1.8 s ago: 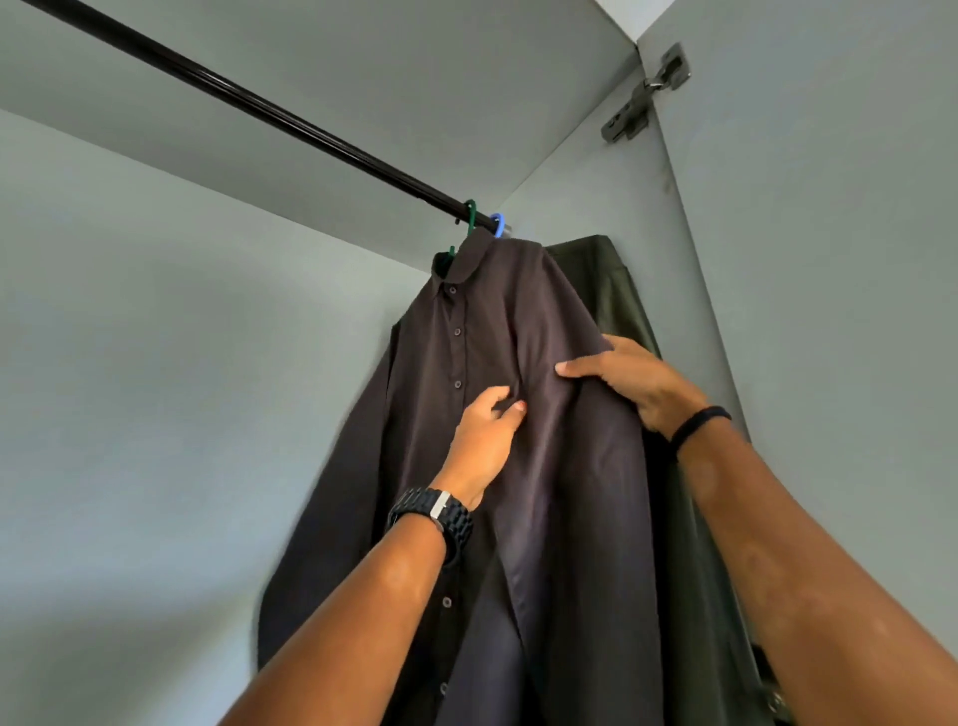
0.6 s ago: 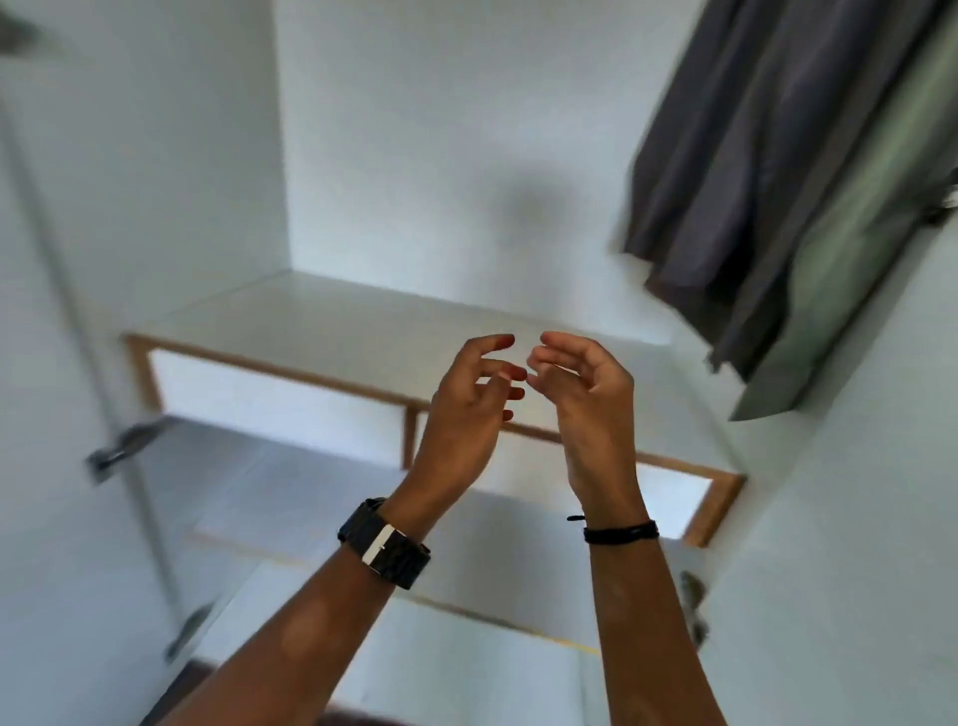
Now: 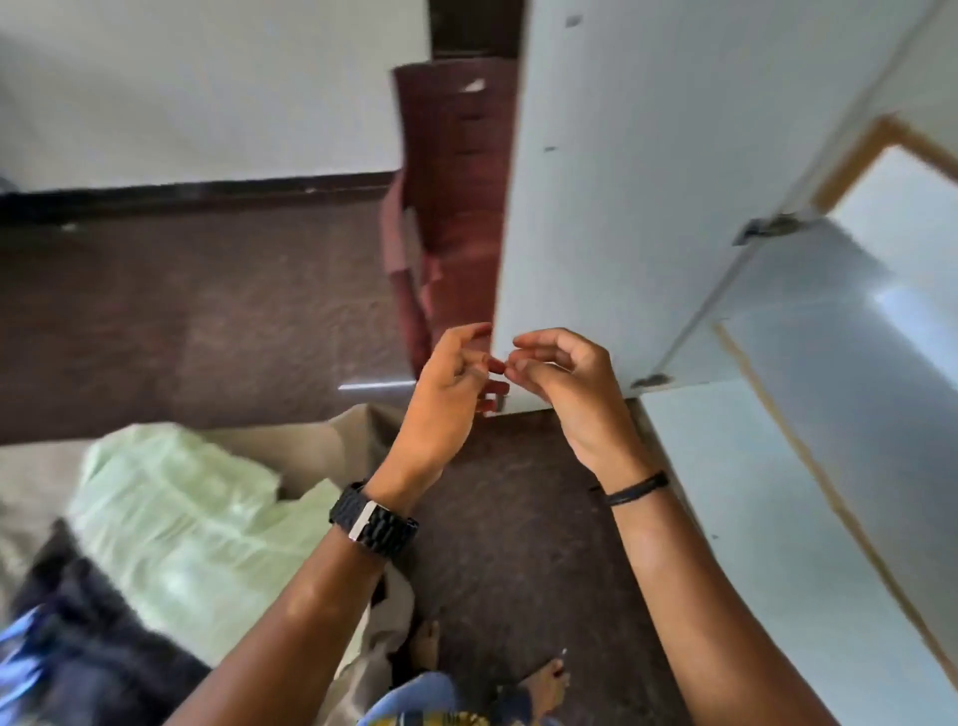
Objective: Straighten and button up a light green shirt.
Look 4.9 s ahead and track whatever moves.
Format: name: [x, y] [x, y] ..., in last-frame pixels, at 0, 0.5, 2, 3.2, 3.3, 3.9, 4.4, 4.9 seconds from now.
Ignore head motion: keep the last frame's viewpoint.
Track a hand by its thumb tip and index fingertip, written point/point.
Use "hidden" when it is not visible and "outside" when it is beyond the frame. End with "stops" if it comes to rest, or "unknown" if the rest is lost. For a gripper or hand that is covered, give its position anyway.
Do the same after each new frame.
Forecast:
light green shirt: [202, 539] [202, 539] [219, 581] [204, 560] [203, 566] [86, 581] [99, 536] outside
left hand: [480, 365]/[497, 328] [152, 507]/[144, 474] [142, 599]/[151, 598] outside outside/[10, 539] outside outside unknown
right hand: [516, 365]/[512, 346] [181, 493]/[163, 483] [176, 547]/[166, 547] [104, 540]/[107, 531] [105, 542]/[110, 531] [7, 457]/[20, 440] [9, 355]/outside outside

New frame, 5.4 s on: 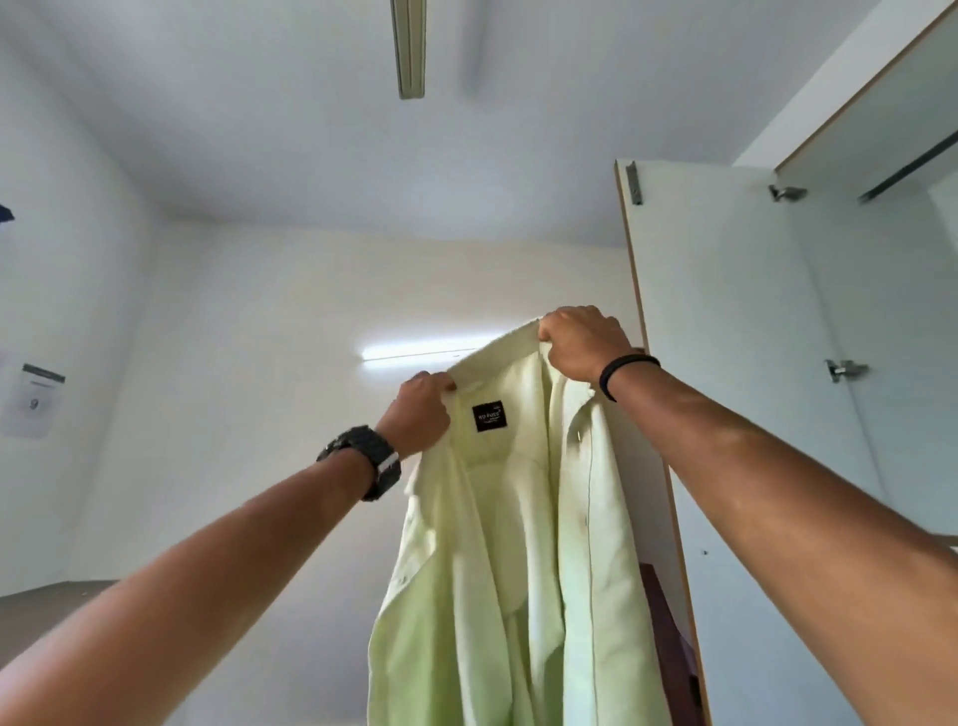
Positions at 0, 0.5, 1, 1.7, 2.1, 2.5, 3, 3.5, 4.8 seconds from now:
light green shirt: [509, 576] [527, 562] [445, 556] [447, 549] [434, 443] outside outside outside outside
left hand: [432, 407]/[452, 384] [442, 355]/[448, 359] [453, 312]/[432, 311] [401, 291]/[363, 281] [391, 148]/[347, 156] [338, 599]/[338, 586] outside outside outside
right hand: [572, 342]/[554, 349] [594, 310]/[573, 317] [573, 362]/[549, 362] [515, 285]/[519, 303] [501, 168]/[542, 179] [431, 565]/[445, 550] outside outside outside

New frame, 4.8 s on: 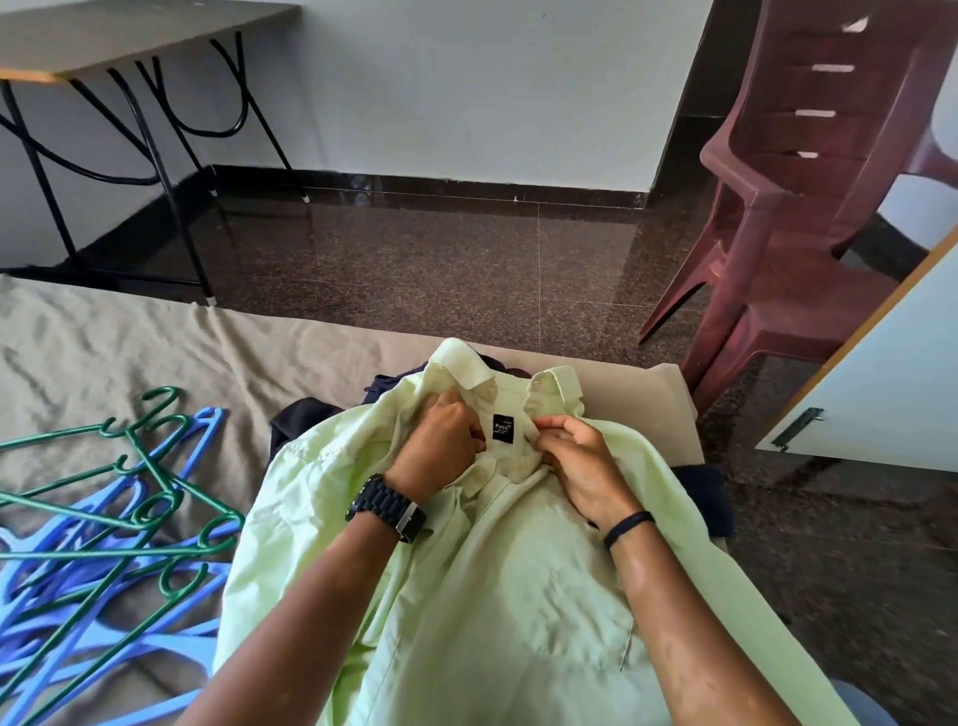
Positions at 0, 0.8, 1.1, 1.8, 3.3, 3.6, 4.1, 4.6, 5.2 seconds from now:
light green shirt: [501, 569] [501, 560] [501, 565] [498, 569] [499, 583] [499, 588] [504, 590] [499, 601] [499, 607]
left hand: [477, 437]/[480, 435] [511, 424]/[515, 424] [514, 423]/[514, 423] [509, 433]/[513, 429] [512, 441]/[516, 440] [502, 445]/[501, 434] [498, 426]/[509, 406] [513, 474]/[523, 466] [528, 479]/[526, 482]
right hand: [530, 443]/[528, 424] [524, 423]/[540, 404] [533, 430]/[547, 410] [531, 434]/[540, 411] [518, 448]/[539, 423] [521, 447]/[547, 431] [531, 467]/[539, 448] [513, 449]/[539, 470] [528, 465]/[528, 465]

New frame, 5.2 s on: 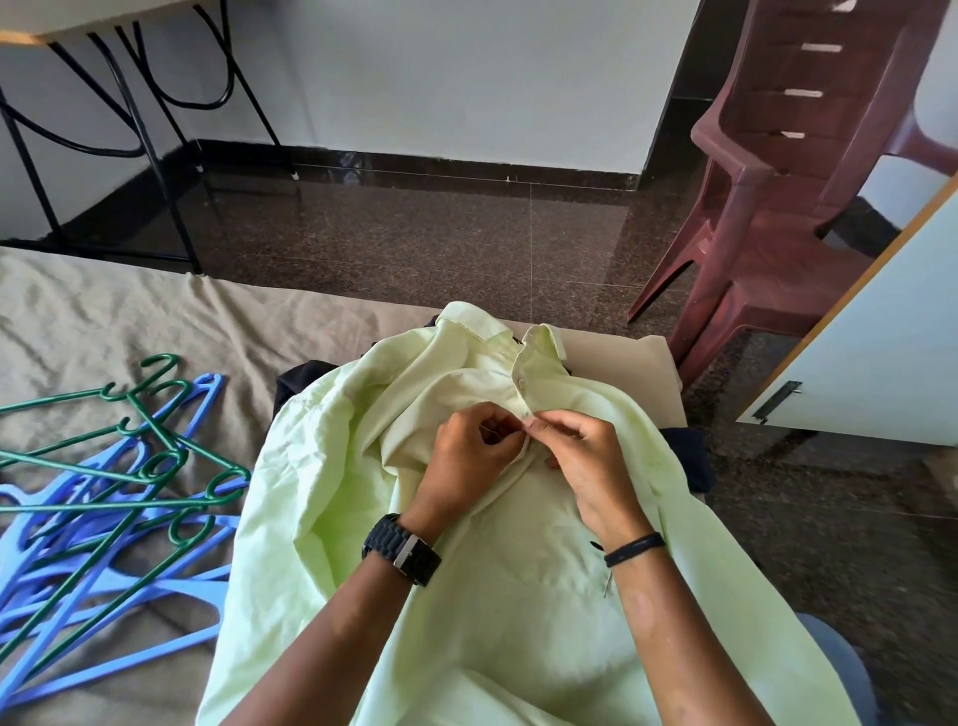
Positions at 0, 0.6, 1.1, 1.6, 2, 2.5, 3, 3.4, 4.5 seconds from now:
light green shirt: [494, 546] [494, 545] [493, 549] [497, 559] [499, 558] [498, 561] [505, 561] [498, 563] [484, 568]
left hand: [521, 432]/[519, 434] [512, 406]/[508, 408] [519, 417]/[523, 422] [521, 437]/[521, 439] [518, 432]/[522, 435] [527, 447]/[535, 428] [534, 442]/[538, 432] [524, 447]/[528, 438] [495, 477]/[508, 465]
right hand: [522, 419]/[522, 419] [563, 413]/[554, 398] [542, 421]/[574, 384] [526, 432]/[556, 397] [531, 430]/[551, 403] [528, 438]/[558, 405] [529, 437]/[557, 407] [528, 439]/[562, 404] [494, 497]/[507, 497]

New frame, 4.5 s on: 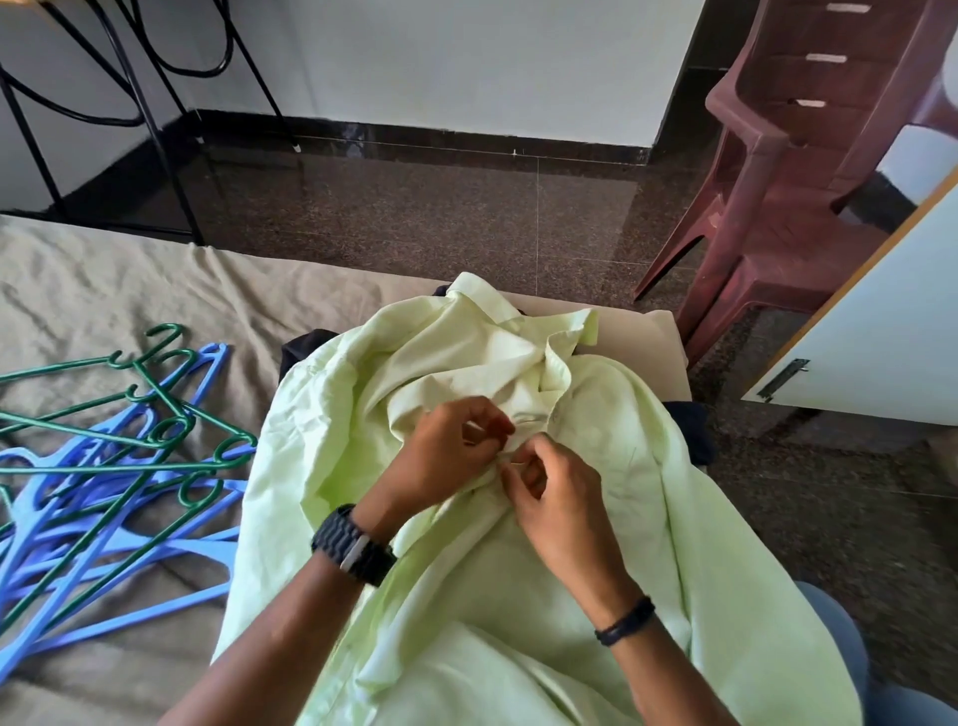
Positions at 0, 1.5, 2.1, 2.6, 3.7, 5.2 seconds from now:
left hand: [498, 444]/[512, 432] [500, 450]/[505, 457] [512, 449]/[518, 448] [521, 449]/[515, 431] [495, 425]/[501, 376] [473, 502]/[486, 473]
right hand: [497, 463]/[510, 463] [555, 460]/[543, 436] [543, 445]/[550, 450] [542, 450]/[533, 451] [520, 422]/[523, 353] [485, 485]/[512, 450]

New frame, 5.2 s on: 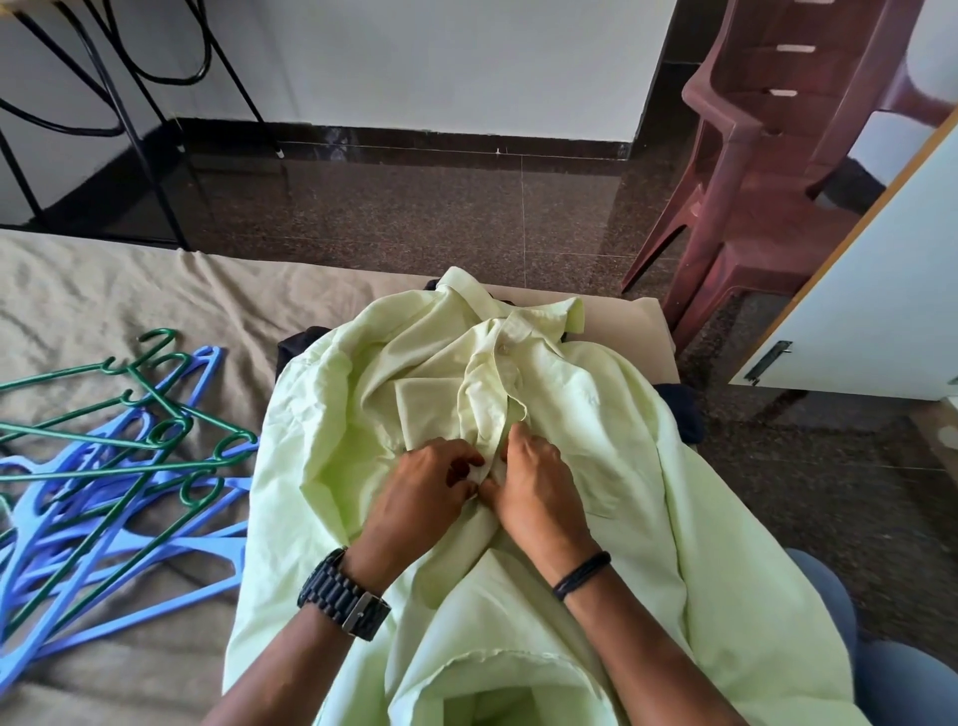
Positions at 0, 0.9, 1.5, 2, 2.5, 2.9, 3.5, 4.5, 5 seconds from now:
light green shirt: [486, 524] [486, 536] [487, 545] [487, 552] [498, 559] [499, 559] [496, 559] [509, 543] [522, 562]
left hand: [472, 484]/[484, 456] [480, 491]/[484, 474] [469, 487]/[476, 492] [477, 490]/[478, 491] [497, 521]/[501, 520] [498, 524]/[501, 502] [483, 535]/[507, 502] [493, 526]/[514, 477] [507, 543]/[500, 548]
right hand: [483, 468]/[507, 433] [498, 488]/[476, 471] [526, 498]/[507, 471] [518, 532]/[463, 469] [509, 519]/[505, 489] [526, 539]/[485, 485] [506, 538]/[481, 485] [525, 527]/[536, 468] [543, 543]/[538, 529]

